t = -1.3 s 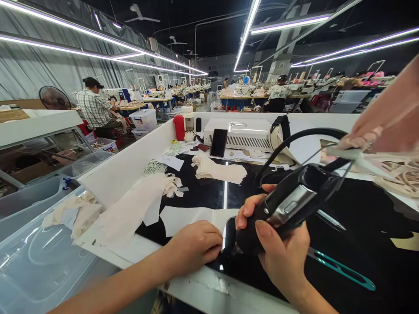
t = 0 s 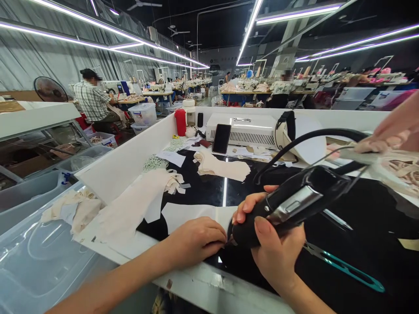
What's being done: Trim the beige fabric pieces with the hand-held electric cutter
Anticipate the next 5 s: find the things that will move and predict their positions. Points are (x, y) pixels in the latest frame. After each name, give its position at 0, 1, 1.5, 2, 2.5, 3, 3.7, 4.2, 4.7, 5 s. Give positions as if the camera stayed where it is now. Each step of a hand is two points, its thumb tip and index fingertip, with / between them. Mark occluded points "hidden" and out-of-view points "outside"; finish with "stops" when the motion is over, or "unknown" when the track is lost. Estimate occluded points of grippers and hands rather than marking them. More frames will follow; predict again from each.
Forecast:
black hand-held electric cutter: (291, 207) (316, 218) (316, 216) (314, 217) (313, 216) (313, 216) (308, 211) (307, 210) (306, 210) (310, 216)
left hand: (222, 246)/(229, 250) (221, 243)/(233, 257) (226, 260)/(232, 258) (225, 259)/(233, 255) (226, 259)/(233, 253) (226, 260)/(232, 252) (227, 260)/(233, 252) (227, 260)/(233, 252) (226, 259)/(233, 253) (224, 262)/(231, 255)
right hand: (253, 211)/(267, 191) (271, 224)/(281, 201) (270, 221)/(280, 198) (271, 221)/(282, 198) (271, 222)/(282, 198) (271, 222)/(283, 199) (269, 215)/(280, 193) (267, 217)/(277, 196) (264, 214)/(275, 196) (267, 219)/(277, 200)

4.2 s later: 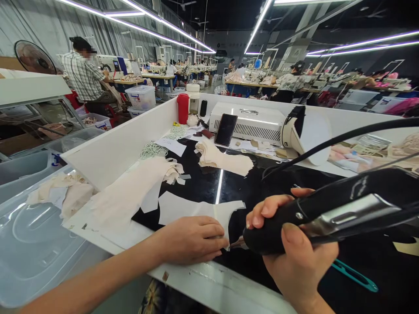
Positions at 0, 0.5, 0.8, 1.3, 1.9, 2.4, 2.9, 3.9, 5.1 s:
black hand-held electric cutter: (333, 215) (330, 214) (334, 221) (341, 184) (333, 184) (328, 185) (338, 187) (334, 189) (324, 185)
pale beige fabric piece: (202, 212) (202, 212) (203, 213) (186, 217) stops
left hand: (224, 253)/(230, 245) (223, 252)/(231, 246) (222, 255)/(229, 248) (237, 241)/(241, 237) (240, 236)/(242, 229) (238, 237)/(242, 228) (237, 238)/(242, 228) (228, 236)/(233, 235) (230, 237)/(235, 235)
right hand: (283, 218)/(293, 195) (278, 214)/(291, 195) (282, 220)/(293, 199) (296, 183)/(312, 174) (289, 184)/(306, 177) (289, 183)/(305, 175) (289, 188)/(307, 178) (288, 187)/(307, 177) (282, 184)/(300, 174)

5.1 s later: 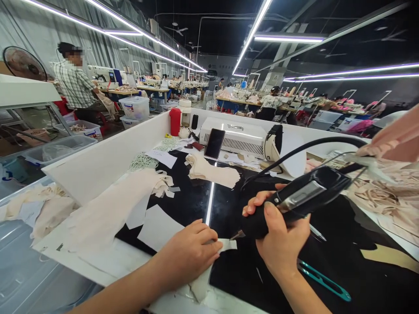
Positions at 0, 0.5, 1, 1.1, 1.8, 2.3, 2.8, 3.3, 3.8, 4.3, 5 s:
black hand-held electric cutter: (296, 199) (298, 207) (304, 208) (305, 208) (326, 237) (329, 246) (324, 235) (329, 242) (325, 240) (297, 219) (288, 213)
pale beige fabric piece: (174, 232) (173, 232) (174, 233) (174, 233) (183, 232) (184, 233) (185, 233) stops
left hand: (219, 252)/(223, 250) (218, 252)/(224, 249) (218, 252)/(224, 250) (218, 252)/(224, 250) (197, 253)/(213, 253) (223, 295)/(225, 257) (222, 300)/(226, 260) (217, 297)/(224, 262) (213, 299)/(223, 265) (218, 301)/(225, 265) (214, 303)/(224, 268)
right hand: (262, 198)/(277, 189) (260, 207)/(274, 196) (266, 206)/(280, 196) (265, 206)/(279, 196) (275, 228)/(297, 216) (271, 236)/(298, 225) (275, 228)/(295, 216) (274, 234)/(295, 221) (273, 229)/(293, 217) (257, 214)/(275, 204) (249, 210)/(267, 200)

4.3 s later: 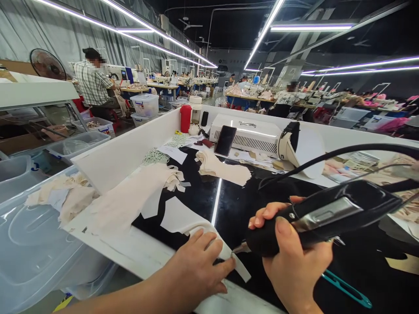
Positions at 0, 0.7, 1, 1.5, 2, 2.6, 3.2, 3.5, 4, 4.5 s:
black hand-held electric cutter: (316, 217) (306, 211) (304, 212) (305, 217) (296, 208) (293, 208) (288, 203) (284, 201) (327, 207) (345, 232)
pale beige fabric piece: (195, 227) (196, 225) (196, 224) (195, 224) (195, 223) (194, 223) (194, 223) (194, 223) (204, 236) (209, 236)
left hand: (226, 293)/(233, 260) (222, 294)/(233, 262) (222, 287)/(231, 261) (214, 290)/(224, 258) (215, 289)/(224, 259) (217, 291)/(226, 260) (216, 294)/(225, 261) (216, 289)/(226, 260) (178, 234)/(200, 237) (195, 250)/(201, 248)
right hand: (272, 210)/(292, 201) (263, 206)/(283, 198) (261, 209)/(282, 199) (258, 215)/(282, 205) (254, 206)/(274, 202) (251, 207)/(270, 202) (250, 200)/(269, 191) (249, 200)/(267, 192) (280, 205)/(295, 194) (296, 229)/(304, 211)

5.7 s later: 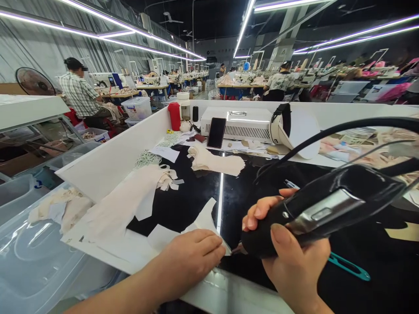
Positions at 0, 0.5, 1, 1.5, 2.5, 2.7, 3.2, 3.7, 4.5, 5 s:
black hand-held electric cutter: (318, 211) (311, 215) (315, 214) (312, 215) (291, 194) (288, 191) (292, 196) (301, 204) (287, 194) (273, 189)
pale beige fabric piece: (200, 229) (199, 230) (200, 229) (201, 226) (204, 228) (204, 229) (201, 246) (217, 256) stops
left hand: (221, 255)/(226, 252) (221, 254)/(226, 252) (221, 255)/(229, 253) (218, 251)/(226, 251) (224, 258)/(230, 251) (225, 261)/(232, 252) (235, 283)/(238, 257) (220, 258)/(221, 249) (213, 253)/(222, 250) (215, 257)/(224, 250)
right hand: (268, 216)/(281, 196) (271, 216)/(285, 196) (271, 217)/(286, 195) (267, 214)/(284, 195) (253, 196)/(271, 180) (252, 193)/(271, 177) (251, 198)/(270, 182) (257, 205)/(275, 189) (244, 198)/(262, 185) (237, 192)/(253, 180)

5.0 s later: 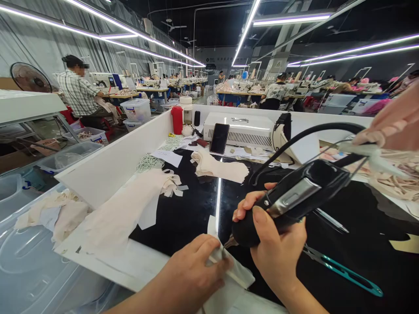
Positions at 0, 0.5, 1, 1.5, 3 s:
black hand-held electric cutter: (289, 201) (301, 206) (306, 209) (307, 203) (300, 173)
pale beige fabric piece: (224, 269) (220, 278) (222, 277) (224, 278) (220, 262)
left hand: (223, 269)/(231, 262) (216, 240)/(222, 238) (214, 263)/(220, 248) (216, 270)/(223, 250) (208, 238)/(222, 238)
right hand: (250, 202)/(266, 190) (258, 209)/(275, 194) (258, 211)/(278, 196) (260, 203)/(278, 190) (266, 186)/(268, 181)

